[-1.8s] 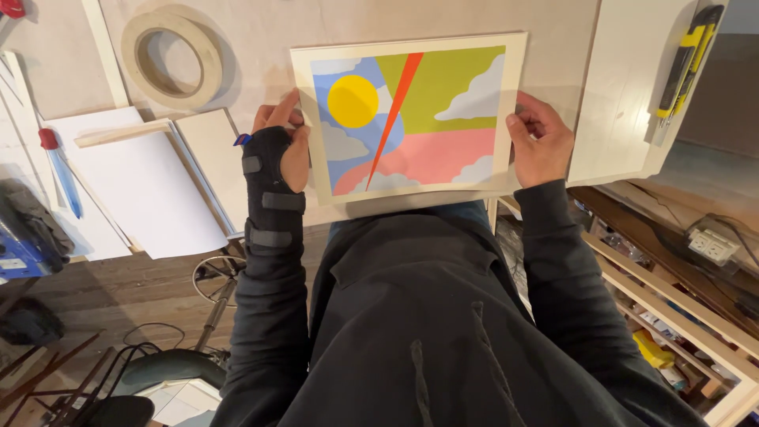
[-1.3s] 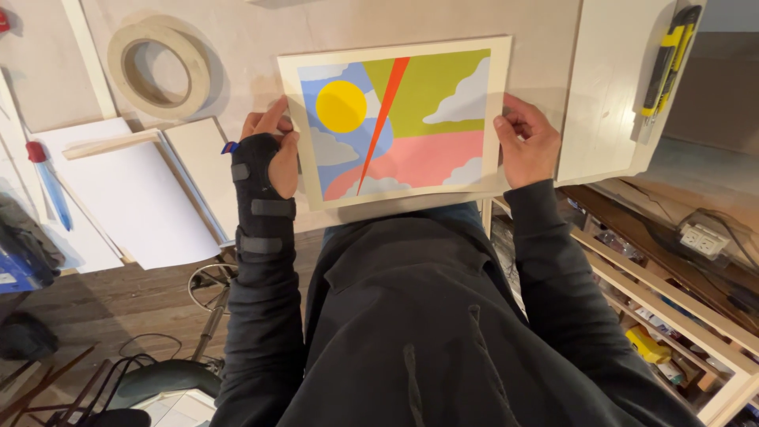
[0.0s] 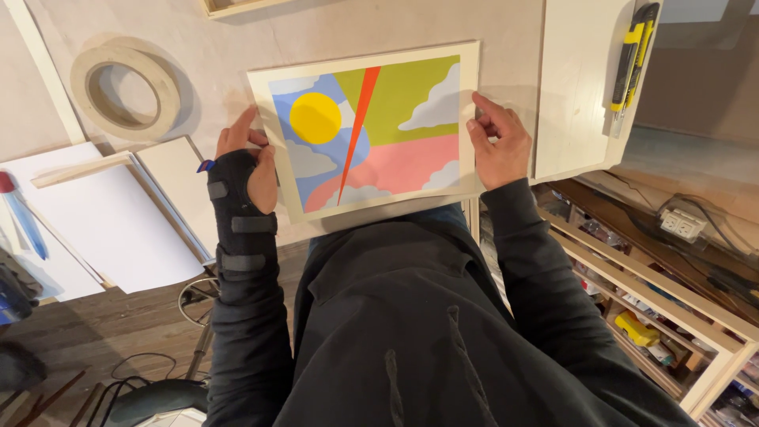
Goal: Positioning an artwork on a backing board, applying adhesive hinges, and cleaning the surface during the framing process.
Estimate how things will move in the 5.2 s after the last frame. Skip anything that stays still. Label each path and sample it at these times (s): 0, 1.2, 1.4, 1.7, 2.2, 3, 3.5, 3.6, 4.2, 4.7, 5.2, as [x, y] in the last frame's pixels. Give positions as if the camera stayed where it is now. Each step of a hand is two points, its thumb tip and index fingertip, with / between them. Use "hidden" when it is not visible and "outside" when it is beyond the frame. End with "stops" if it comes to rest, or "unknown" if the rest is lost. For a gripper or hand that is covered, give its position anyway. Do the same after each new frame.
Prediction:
colorful sun and clouds art print: [372, 135] [376, 137] [378, 139] [378, 135] [382, 138] [374, 135] [374, 134] [374, 134] [380, 130] [357, 144] [354, 141]
left hand: [266, 152]/[257, 110] [272, 153]/[270, 113] [274, 154]/[272, 116] [274, 143]/[271, 111] [281, 190]/[261, 160] [298, 222]/[274, 201] [298, 222]/[280, 208] [298, 222]/[281, 210] [291, 211]/[269, 191] [258, 184]/[241, 162] [265, 185]/[250, 151]
right hand: [472, 124]/[477, 96] [474, 125]/[479, 97] [475, 127]/[479, 100] [481, 119]/[481, 95] [508, 143]/[515, 123] [461, 194]/[477, 175] [463, 192]/[479, 176] [464, 192]/[480, 176] [498, 167]/[511, 150] [468, 133]/[474, 112] [462, 131]/[461, 114]

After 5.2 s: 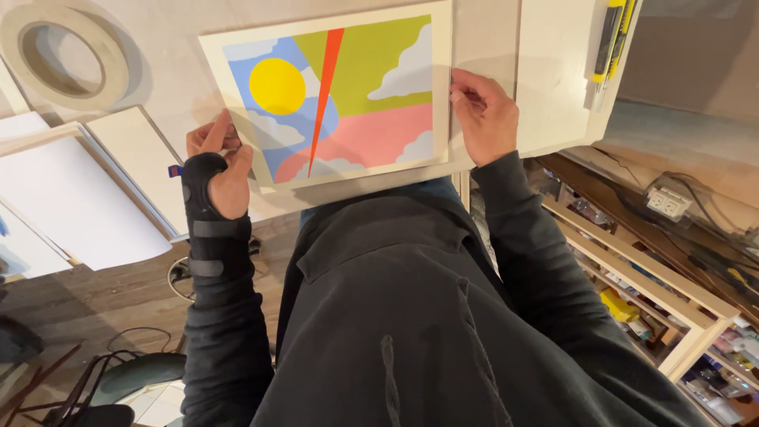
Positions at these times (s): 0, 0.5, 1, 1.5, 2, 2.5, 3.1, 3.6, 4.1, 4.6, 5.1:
colorful sun and clouds art print: [342, 104] [340, 103] [355, 103] [358, 100] [354, 101] [351, 103] [343, 107] [346, 111] [349, 122] [349, 122] [349, 129]
left hand: [245, 151]/[228, 114] [231, 155]/[215, 116] [233, 118]/[228, 119] [241, 117]/[237, 116] [241, 119]/[239, 118] [238, 121]/[235, 120] [213, 111]/[201, 87] [245, 168]/[242, 146] [251, 175]/[243, 147] [255, 177]/[225, 118] [266, 187]/[231, 115]
right hand: [458, 94]/[456, 75] [471, 90]/[470, 76] [480, 82]/[480, 79] [474, 76]/[472, 74] [471, 77]/[469, 74] [465, 78]/[463, 75] [473, 64]/[474, 50] [471, 101]/[465, 93] [579, 67]/[600, 52] [479, 123]/[485, 77] [465, 144]/[466, 82]

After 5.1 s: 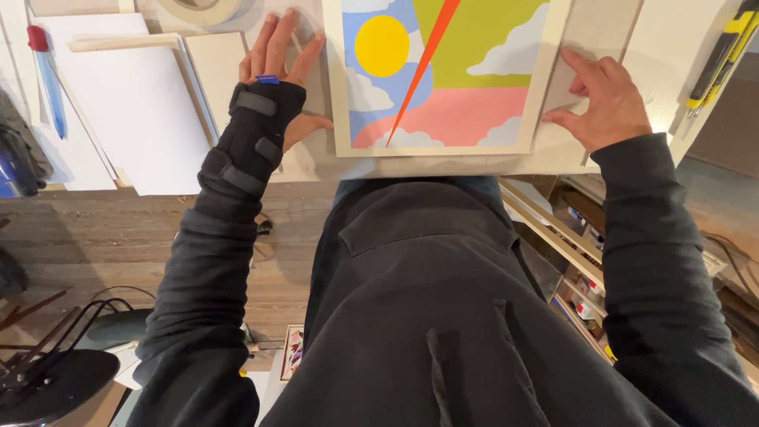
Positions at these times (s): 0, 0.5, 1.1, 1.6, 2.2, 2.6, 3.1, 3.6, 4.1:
right hand: [546, 123]/[566, 53] [541, 126]/[557, 57] [540, 123]/[555, 54] [534, 119]/[549, 55] [545, 80]/[561, 83] [542, 79]/[556, 84] [552, 69]/[563, 71] [557, 55]/[563, 57] [561, 55]/[567, 54]

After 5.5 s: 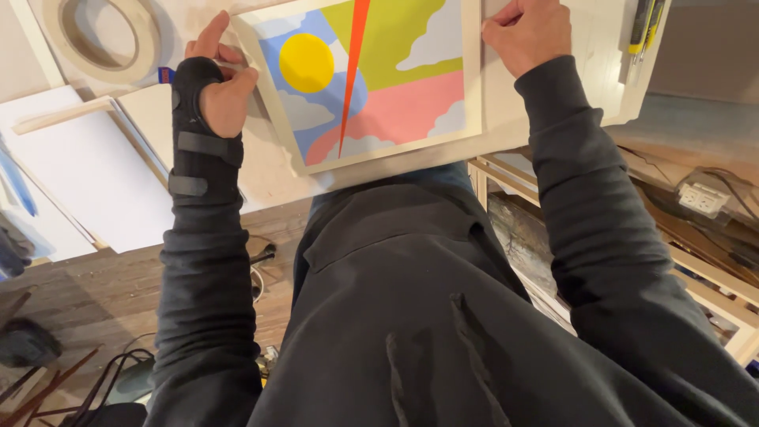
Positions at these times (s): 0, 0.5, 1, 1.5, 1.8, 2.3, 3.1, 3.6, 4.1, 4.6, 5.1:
left hand: [249, 75]/[225, 17] [248, 74]/[223, 14] [252, 80]/[218, 23] [283, 171]/[263, 119] [289, 170]/[269, 119] [288, 165]/[268, 115] [292, 178]/[265, 124] [266, 123]/[262, 112] [269, 114]/[275, 112] [272, 115]/[276, 113] [272, 118]/[267, 114]
right hand: [492, 27]/[500, 25] [489, 27]/[498, 25] [490, 25]/[498, 25] [497, 23]/[503, 19] [499, 21]/[503, 16] [497, 30]/[505, 28] [482, 124]/[493, 91] [501, 58]/[499, 54] [504, 55]/[500, 54] [503, 55]/[499, 54] [495, 59]/[493, 57]

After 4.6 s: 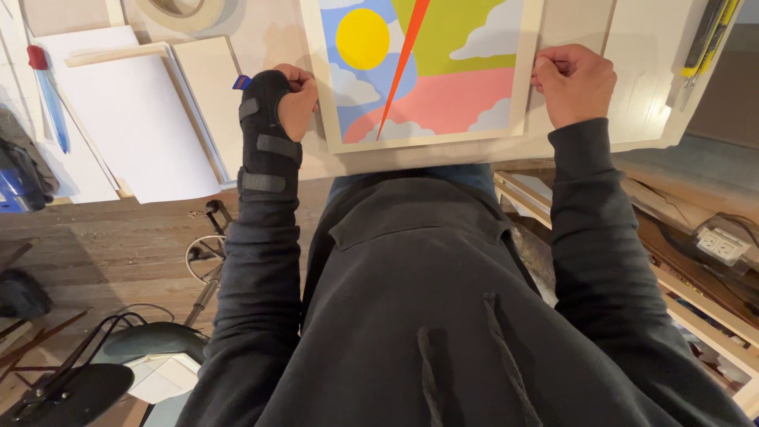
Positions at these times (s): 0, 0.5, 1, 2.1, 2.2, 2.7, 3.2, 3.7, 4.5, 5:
colorful sun and clouds art print: [423, 64] [432, 63] [436, 61] [431, 59] [426, 62] [420, 62] [431, 61] [428, 59] [426, 41] [426, 15]
right hand: [545, 58]/[541, 57] [537, 61]/[534, 59] [533, 64]/[531, 60] [530, 65]/[533, 61] [530, 66]/[535, 62] [532, 67]/[532, 63] [534, 65]/[535, 62] stops

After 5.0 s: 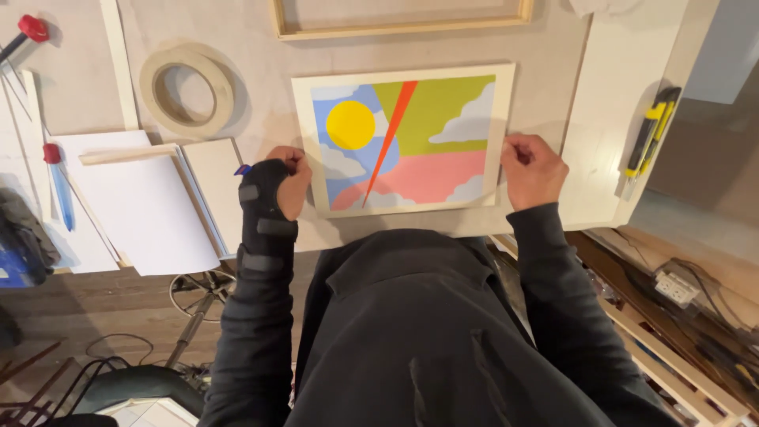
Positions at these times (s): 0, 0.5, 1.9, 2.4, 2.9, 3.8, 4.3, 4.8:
colorful sun and clouds art print: [406, 144] [405, 115] [382, 207] stops
left hand: [302, 162]/[299, 155] [305, 168]/[300, 159] [274, 147]/[276, 148] unknown
right hand: [508, 144]/[510, 140] [505, 145]/[507, 139] [481, 181]/[482, 193] [391, 235]/[411, 226] [382, 232]/[395, 203] [381, 228]/[397, 198] [380, 225]/[394, 197] [382, 227]/[387, 201]

